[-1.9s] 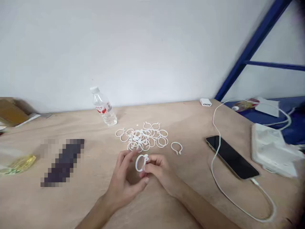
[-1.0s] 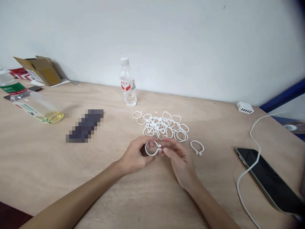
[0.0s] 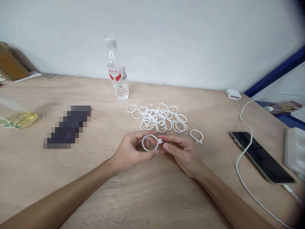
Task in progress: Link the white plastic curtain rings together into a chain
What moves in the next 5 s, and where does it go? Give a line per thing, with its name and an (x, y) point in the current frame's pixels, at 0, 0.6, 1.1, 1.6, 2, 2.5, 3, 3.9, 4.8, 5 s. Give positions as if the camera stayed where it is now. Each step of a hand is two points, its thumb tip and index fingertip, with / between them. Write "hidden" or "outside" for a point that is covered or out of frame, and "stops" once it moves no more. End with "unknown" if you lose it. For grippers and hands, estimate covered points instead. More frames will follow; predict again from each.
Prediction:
white plastic curtain ring: (150, 143) (150, 145) (149, 149) (150, 148) (154, 155) stops
white plastic curtain ring: hidden hidden hidden hidden hidden (146, 127) (152, 126) (154, 140) (150, 143) (149, 144)
left hand: (159, 152)/(159, 135) (158, 152)/(159, 145) (157, 154)/(158, 146) (158, 154)/(158, 147) (166, 160)/(163, 151) (146, 132)/(144, 123) (150, 130)/(150, 126) (154, 141)/(159, 134) (156, 146)/(158, 134) (157, 148)/(157, 137)
right hand: (163, 143)/(159, 137) (162, 144)/(157, 139) (161, 148)/(157, 144) (160, 147)/(157, 145) (169, 138)/(167, 137) (168, 136)/(163, 137) (167, 135)/(161, 134) (156, 149)/(153, 147) (166, 139)/(159, 138) (164, 142)/(158, 141)

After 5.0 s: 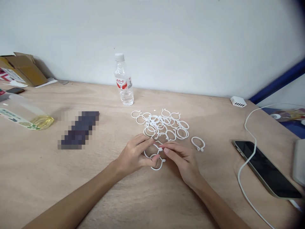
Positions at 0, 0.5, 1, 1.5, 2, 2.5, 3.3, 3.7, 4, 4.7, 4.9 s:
white plastic curtain ring: (151, 150) (150, 152) (150, 152) (150, 155) (152, 161) stops
white plastic curtain ring: (163, 138) (163, 138) (163, 138) (163, 138) (163, 141) (165, 139) (155, 143) (155, 144) (154, 144) stops
left hand: (158, 154)/(158, 144) (157, 153)/(157, 148) (157, 153)/(157, 147) (158, 155)/(157, 150) (160, 157)/(160, 154) (160, 152)/(159, 132) (157, 151)/(159, 134) (158, 152)/(160, 136) (158, 152)/(160, 136) (158, 153)/(159, 138) (158, 153)/(159, 139)
right hand: (165, 148)/(159, 147) (160, 150)/(157, 148) (163, 148)/(158, 148) (168, 146)/(161, 142) (163, 147)/(161, 146) (168, 142)/(166, 143) (167, 143)/(162, 138) (166, 144)/(162, 140) (166, 144)/(162, 140) (166, 144)/(162, 142) (173, 139)/(168, 137)

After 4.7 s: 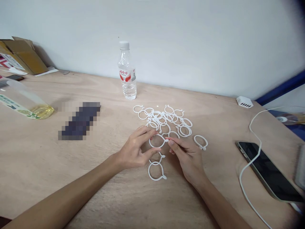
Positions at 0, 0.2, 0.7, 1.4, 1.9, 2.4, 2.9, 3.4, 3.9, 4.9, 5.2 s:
white plastic curtain ring: (157, 141) (157, 142) (159, 149) (167, 162) (168, 158) stops
white plastic curtain ring: (173, 137) (173, 137) (174, 137) (171, 136) (159, 146) (157, 146) (155, 145) (157, 148) (158, 150) hidden hidden
white plastic curtain ring: (165, 129) (165, 129) (165, 129) (165, 129) (165, 129) (165, 129) (165, 129) (165, 129) (168, 135) (161, 144) (160, 145)
left hand: (161, 149)/(163, 134) (161, 149)/(162, 135) (161, 157)/(163, 142) (168, 172)/(166, 142) (165, 157)/(166, 137) (164, 155)/(163, 142) (162, 152)/(160, 147) (163, 155)/(160, 148) (163, 157)/(163, 145) (165, 156)/(165, 135) (165, 156)/(165, 135)
right hand: (168, 141)/(164, 138) (176, 136)/(171, 133) (174, 141)/(171, 140) (179, 139)/(175, 141) (167, 148)/(164, 148) (168, 144)/(163, 142) (167, 143)/(162, 143) (171, 140)/(164, 139) (170, 141)/(163, 139) (169, 145)/(165, 146) (168, 146)/(165, 145)

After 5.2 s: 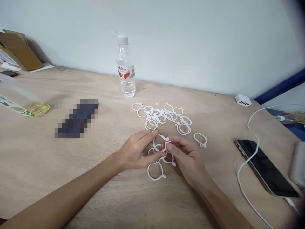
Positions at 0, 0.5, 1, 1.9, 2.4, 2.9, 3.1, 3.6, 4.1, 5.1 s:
white plastic curtain ring: (160, 142) (153, 143) (153, 144) (145, 156) stops
white plastic curtain ring: (151, 125) (151, 125) (151, 125) (152, 128) (156, 135) (156, 137) (156, 142) (154, 142) (154, 143) (151, 156)
left hand: (164, 154)/(165, 133) (159, 149)/(160, 136) (158, 149)/(160, 139) (149, 132)/(152, 133) (154, 142)/(158, 141) (159, 145)/(156, 144) (163, 151)/(161, 132) (161, 150)/(162, 141) (162, 149)/(162, 142) (153, 137)/(149, 136)

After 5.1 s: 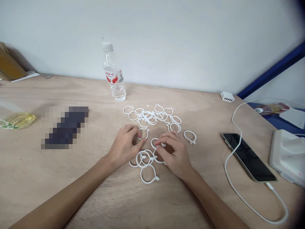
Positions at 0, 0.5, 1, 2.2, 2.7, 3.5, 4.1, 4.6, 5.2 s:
white plastic curtain ring: (142, 134) (148, 138) (149, 140) (148, 141) (147, 144) (147, 153) stops
white plastic curtain ring: hidden hidden hidden hidden hidden (143, 127) (143, 130) (141, 129) (144, 136)
left hand: (145, 139)/(140, 138) (148, 145)/(144, 143) (149, 148)/(150, 134) (152, 146)/(151, 135) (143, 132)/(147, 125) (144, 133)/(145, 131) (143, 133)/(145, 134) (146, 131)/(139, 136) (148, 140)/(144, 135)
right hand: (159, 144)/(155, 147) (159, 138)/(154, 133) (160, 137)/(155, 137) (160, 139)/(156, 140) (160, 141)/(155, 144) (158, 140)/(154, 143) (151, 126)/(144, 124) (162, 132)/(156, 130) (157, 138)/(152, 132)

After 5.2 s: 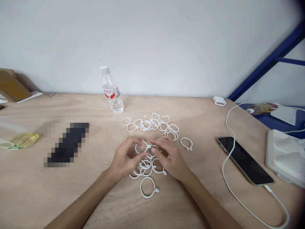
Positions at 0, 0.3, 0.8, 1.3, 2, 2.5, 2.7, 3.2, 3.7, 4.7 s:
white plastic curtain ring: (142, 148) (143, 150) (144, 150) (143, 150) (143, 149) (146, 153) stops
white plastic curtain ring: (171, 135) (171, 135) (171, 135) (171, 135) (171, 135) (171, 136) (171, 136) (153, 140) (143, 145) (143, 147)
left hand: (146, 151)/(141, 147) (149, 156)/(144, 146) (149, 157)/(149, 142) (148, 156)/(149, 143) (147, 154)/(149, 141) (152, 159)/(152, 146) (151, 156)/(151, 145) (148, 155)/(145, 132) (146, 151)/(144, 138) (147, 152)/(147, 142)
right hand: (154, 148)/(149, 142) (152, 150)/(147, 148) (154, 148)/(148, 146) (153, 149)/(148, 147) (161, 142)/(157, 143) (169, 139)/(167, 140) (171, 136)/(169, 137) (156, 147)/(154, 150) (156, 147)/(150, 145) (155, 145)/(150, 147)

